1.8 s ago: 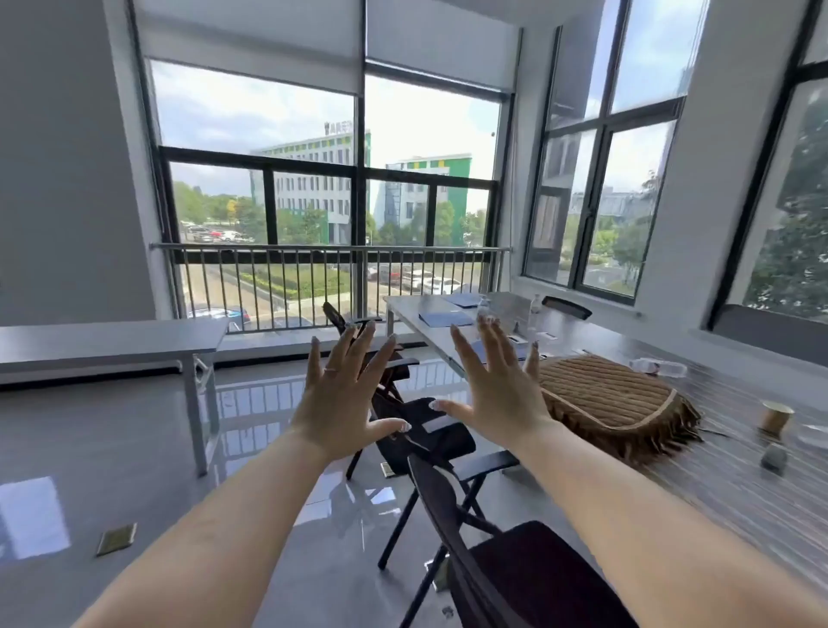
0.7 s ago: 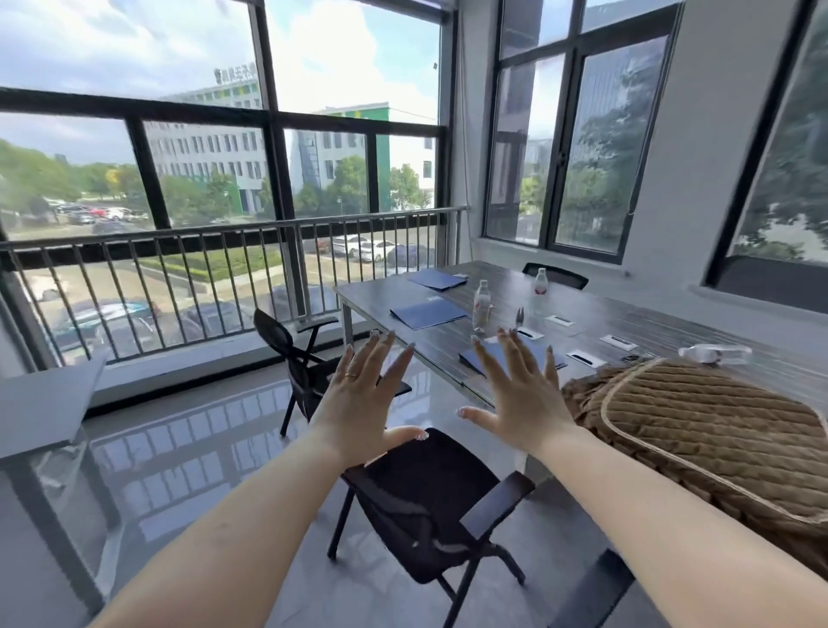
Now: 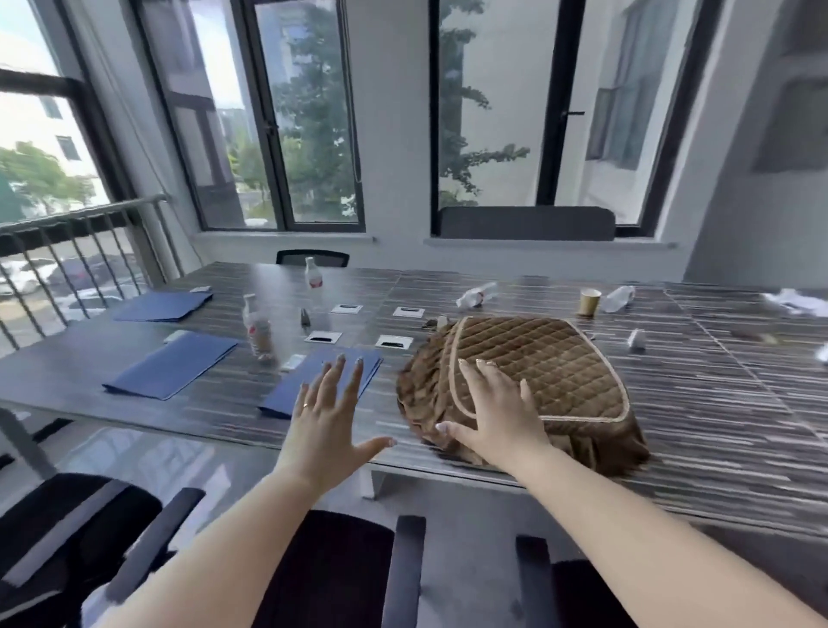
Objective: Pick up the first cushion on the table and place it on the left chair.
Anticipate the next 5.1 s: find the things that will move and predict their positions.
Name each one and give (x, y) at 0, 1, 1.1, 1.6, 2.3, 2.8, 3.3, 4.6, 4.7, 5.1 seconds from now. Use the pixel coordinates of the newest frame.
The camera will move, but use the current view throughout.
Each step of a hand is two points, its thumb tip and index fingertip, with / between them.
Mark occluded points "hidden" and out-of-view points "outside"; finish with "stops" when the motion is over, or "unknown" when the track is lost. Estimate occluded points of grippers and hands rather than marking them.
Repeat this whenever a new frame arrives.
brown quilted ruffled cushion: (533, 369) (527, 381) (528, 384) (520, 395) (314, 405) outside outside outside outside outside
left hand: (402, 433)/(359, 352) (481, 383)/(449, 357) (482, 384)/(449, 359) (459, 364)/(449, 365) (179, 416)/(163, 419) outside outside outside outside outside
right hand: (443, 418)/(469, 355) (580, 382)/(615, 370) (583, 385)/(621, 376) (590, 387)/(623, 390) (388, 397)/(428, 396) (83, 457)/(149, 441) outside outside outside outside

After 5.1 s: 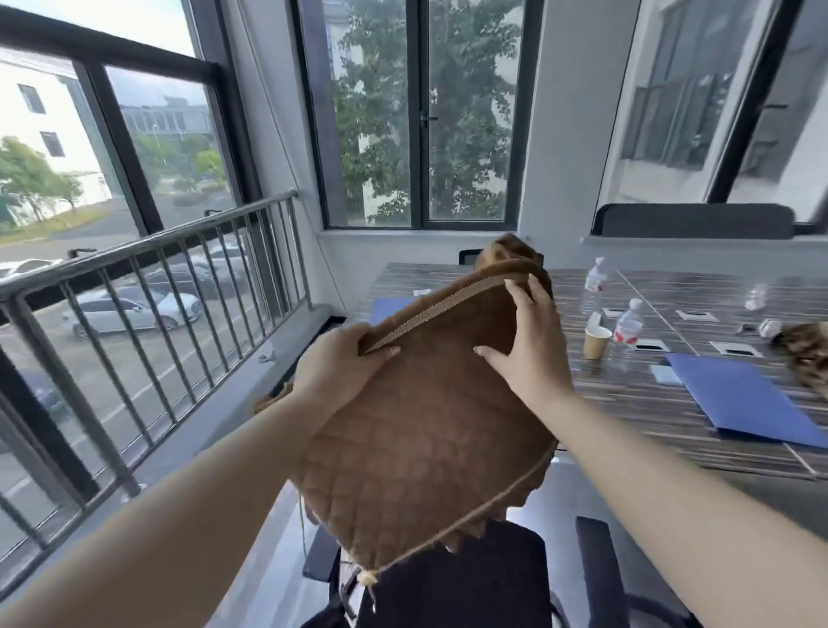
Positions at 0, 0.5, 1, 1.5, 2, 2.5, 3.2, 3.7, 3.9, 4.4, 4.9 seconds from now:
brown quilted ruffled cushion: (420, 421) (439, 345) (439, 514) (448, 572) (460, 546) (453, 566) (452, 581) (452, 583) (453, 583) (453, 578) (456, 571)
left hand: (398, 345)/(377, 353) (335, 288)/(330, 300) (354, 445)/(342, 459) (364, 534)/(350, 548) (385, 506)/(371, 521) (387, 556)/(367, 560) (396, 589)/(361, 571) (440, 570)/(427, 527) (439, 571)/(428, 528) outside/(419, 577) (434, 602)/(425, 579)
right hand: (475, 351)/(503, 291) (544, 418)/(567, 442) (542, 532)/(572, 552) (543, 593)/(570, 612) (542, 541)/(557, 552) (529, 592)/(543, 603) (532, 627)/(562, 627) (467, 578)/(479, 536) (467, 580)/(477, 537) outside/(467, 596) (468, 614)/(481, 585)

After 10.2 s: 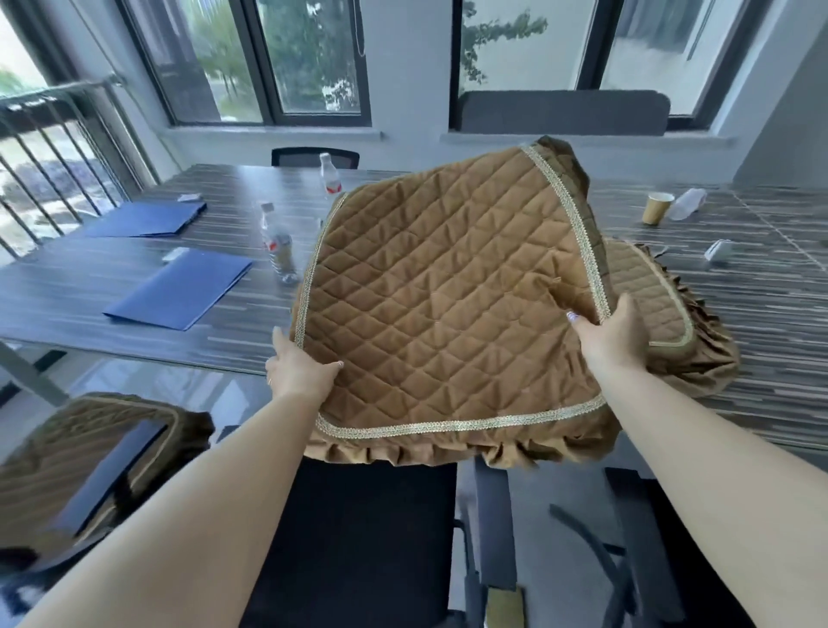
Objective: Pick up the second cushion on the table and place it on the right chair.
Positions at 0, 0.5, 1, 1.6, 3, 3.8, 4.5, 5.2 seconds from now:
brown quilted ruffled cushion: (455, 300) (300, 371) (190, 455) (205, 382) (332, 505) (355, 482) (357, 517) (361, 510)
left hand: (344, 361)/(276, 330) (210, 316)/(183, 256) (107, 313)/(94, 326) outside (250, 466)/(230, 460) (296, 486)/(278, 472) (283, 544)/(261, 516) (348, 505)/(344, 462)
right hand: (576, 311)/(607, 312) (339, 321)/(351, 292) (287, 366)/(325, 259) (359, 437)/(398, 430) (413, 472)/(452, 483) (419, 496)/(455, 481) (415, 557)/(455, 533) (373, 504)/(388, 463)

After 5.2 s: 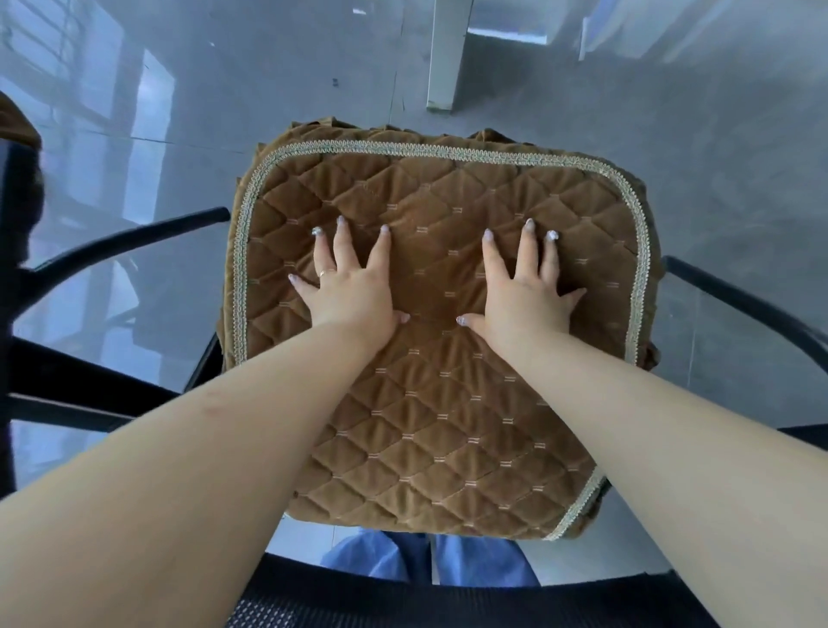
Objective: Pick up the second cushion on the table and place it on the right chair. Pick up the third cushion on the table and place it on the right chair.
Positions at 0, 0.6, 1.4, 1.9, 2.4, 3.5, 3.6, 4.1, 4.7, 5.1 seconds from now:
brown quilted ruffled cushion: (440, 330) (436, 335) (428, 366) stops
left hand: (406, 314)/(382, 224) (380, 437)/(374, 350) unknown
right hand: (460, 312)/(489, 227) (453, 440)/(479, 355) unknown

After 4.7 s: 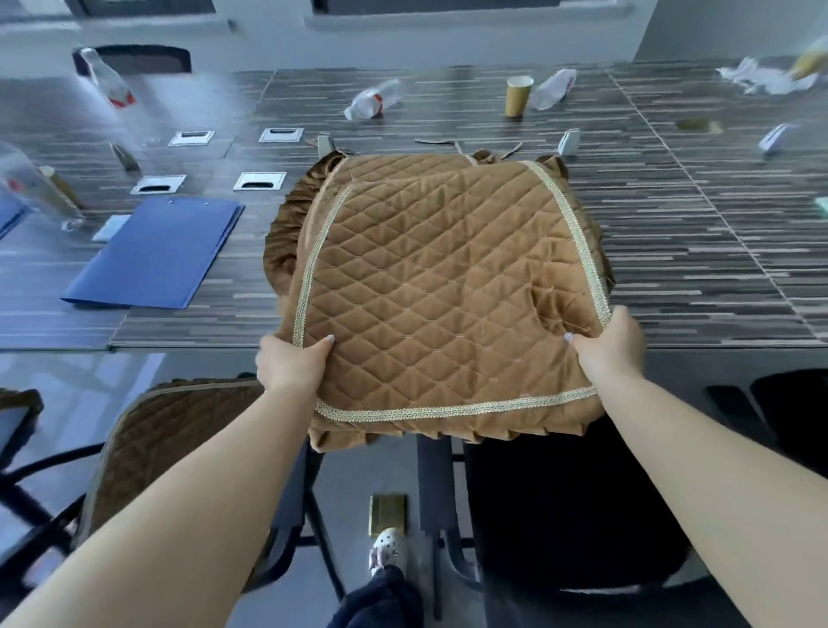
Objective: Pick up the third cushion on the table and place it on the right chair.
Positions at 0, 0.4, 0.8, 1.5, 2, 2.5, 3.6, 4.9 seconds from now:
brown quilted ruffled cushion: (450, 298) (596, 372) (652, 309) outside outside outside (687, 619) (571, 474)
left hand: (333, 334)/(284, 344) (443, 458)/(360, 469) (502, 440)/(392, 446) outside outside outside (522, 535)/(487, 537) (494, 469)/(456, 460)
right hand: (570, 332)/(598, 325) (797, 409)/outside outside outside outside outside (802, 517)/(820, 493) (643, 448)/(652, 416)

